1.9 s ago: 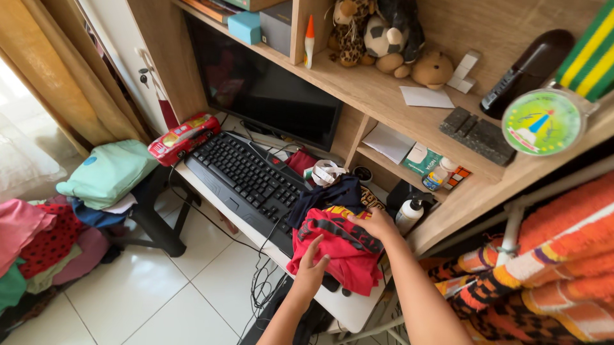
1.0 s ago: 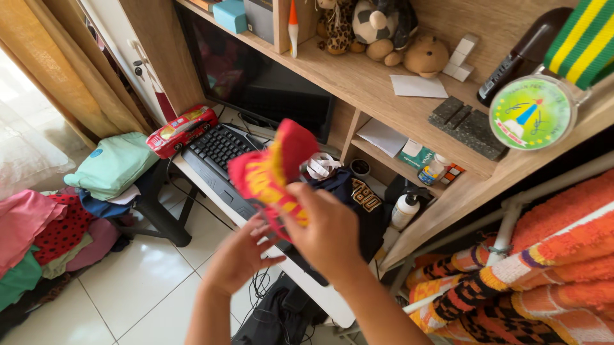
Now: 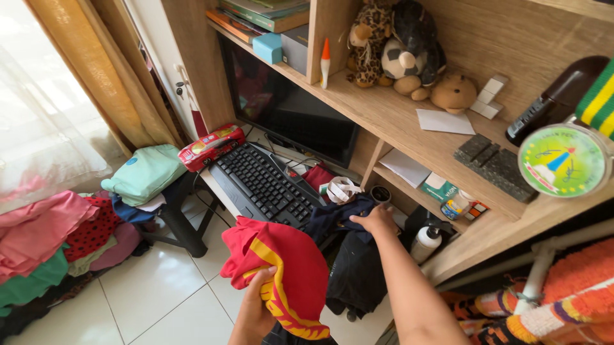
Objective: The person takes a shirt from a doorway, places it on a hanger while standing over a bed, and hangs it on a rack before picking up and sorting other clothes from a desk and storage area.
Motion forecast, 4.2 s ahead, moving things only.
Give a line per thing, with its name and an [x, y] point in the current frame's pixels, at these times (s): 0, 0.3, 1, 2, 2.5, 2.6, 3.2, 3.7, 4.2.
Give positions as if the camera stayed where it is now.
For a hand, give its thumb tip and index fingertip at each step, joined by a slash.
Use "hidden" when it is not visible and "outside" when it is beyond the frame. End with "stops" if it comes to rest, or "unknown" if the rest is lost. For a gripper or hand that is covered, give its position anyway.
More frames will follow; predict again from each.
red shirt with yellow lettering: [278, 273] [280, 273] [233, 263] hidden hidden hidden hidden hidden hidden
navy garment with gold lettering: [341, 218] [342, 219] [295, 207] hidden hidden hidden hidden hidden hidden
left hand: [270, 270]/[279, 264] [273, 268]/[282, 263] [236, 262]/[243, 249] unknown
right hand: [351, 217]/[384, 201] [363, 214]/[377, 210] [303, 222]/[318, 203] unknown

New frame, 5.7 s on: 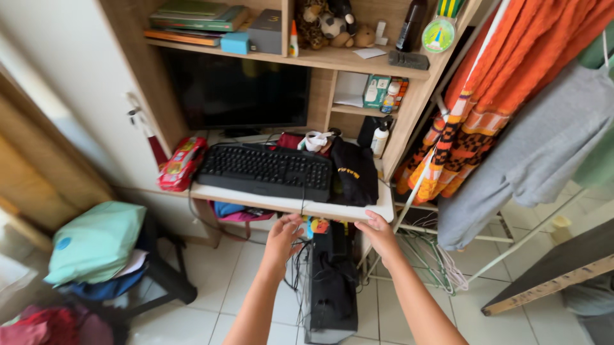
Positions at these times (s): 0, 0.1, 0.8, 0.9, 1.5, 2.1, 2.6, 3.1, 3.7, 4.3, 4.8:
black cloth cap with yellow embroidery: [353, 172] [353, 172] [352, 150] [351, 147] [356, 151] outside outside hidden hidden hidden hidden
left hand: [296, 222]/[298, 217] [303, 219]/[304, 217] [314, 184]/[316, 185] [317, 182]/[319, 183] [362, 151]/[372, 158] outside outside outside outside/[407, 341] [294, 213]/[304, 207] [324, 192]/[329, 191]
right hand: [357, 223]/[367, 210] [358, 215]/[372, 204] [357, 174]/[363, 161] [364, 164]/[371, 152] [384, 204]/[396, 186] outside unknown

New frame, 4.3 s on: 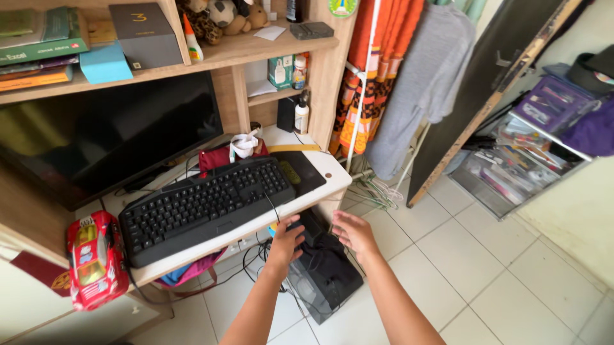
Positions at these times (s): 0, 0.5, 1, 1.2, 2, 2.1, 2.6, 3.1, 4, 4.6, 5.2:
coin: [328, 175] [328, 175] [348, 173] [356, 172] [393, 167] [414, 169] [566, 181] outside hidden hidden hidden
black paper gift bag: [602, 60] [602, 60] [602, 60] [602, 60] [602, 60] [602, 60] [602, 60] [602, 60] [602, 60] [602, 60] outside
left hand: [296, 230]/[298, 219] [296, 194]/[297, 190] [296, 191]/[295, 187] [300, 192]/[300, 190] [362, 183]/[363, 182] [378, 183]/[381, 182] [505, 185]/[504, 184] outside outside outside/[591, 87] outside
right hand: [337, 219]/[336, 214] [330, 179]/[336, 177] [327, 178]/[340, 170] [332, 178]/[344, 175] [395, 167]/[395, 166] [417, 171]/[417, 170] [574, 184]/[567, 183] outside outside outside outside

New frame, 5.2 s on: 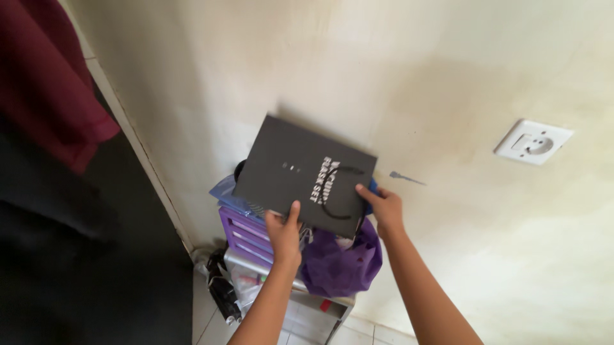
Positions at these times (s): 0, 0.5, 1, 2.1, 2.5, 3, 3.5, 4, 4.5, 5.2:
black paper gift bag: [305, 175] [456, 192] outside outside stops
black oval brimless hat: [240, 172] [240, 172] [240, 172] [240, 172] [240, 172] [276, 198] [271, 177] [553, 212] outside hidden
left hand: [298, 204]/[284, 197] [434, 214]/[418, 198] outside outside [433, 258]/[433, 249] [264, 214]/[239, 210] [256, 210]/[234, 217] [527, 236]/[468, 204] outside outside
right hand: [361, 187]/[364, 188] [523, 245]/[507, 237] outside outside [548, 284]/[533, 276] [301, 228]/[305, 207] [294, 223]/[291, 215] [537, 281]/[547, 274] outside outside

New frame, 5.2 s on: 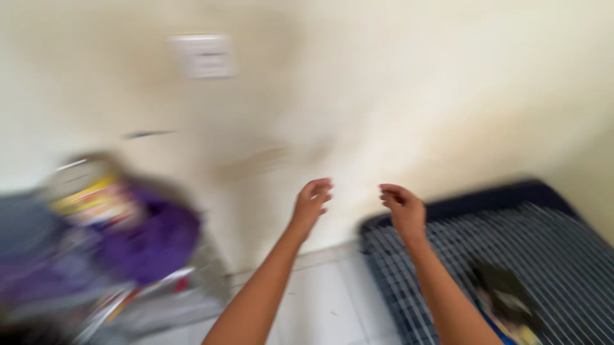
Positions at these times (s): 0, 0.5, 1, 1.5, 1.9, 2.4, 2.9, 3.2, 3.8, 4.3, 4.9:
coin: hidden [104, 195] [62, 179] hidden hidden hidden hidden hidden hidden hidden hidden
grey plastic-wrapped package: [27, 222] [27, 222] [27, 222] [27, 222] [27, 222] outside outside outside [154, 193] outside outside
left hand: [324, 189]/[327, 183] [5, 221]/[4, 214] [67, 212]/[55, 195] [55, 208]/[47, 193] outside outside/[4, 267] outside outside [145, 210]/[153, 185] outside outside
right hand: [384, 195]/[381, 186] [108, 196]/[112, 184] [68, 174]/[61, 172] [41, 180]/[40, 169] outside [29, 250]/[15, 245] outside/[2, 249] outside/[27, 252] [221, 227]/[226, 206] outside outside

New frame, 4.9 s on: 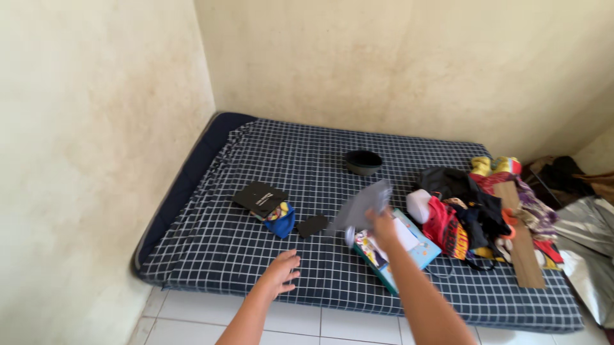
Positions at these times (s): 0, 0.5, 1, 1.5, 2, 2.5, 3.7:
grey plastic-wrapped package: [363, 208] [311, 201] hidden hidden hidden hidden hidden
left hand: [298, 261]/[295, 253] [206, 282]/[209, 274] outside unknown
right hand: [369, 209]/[378, 205] [261, 200]/[270, 190] outside unknown

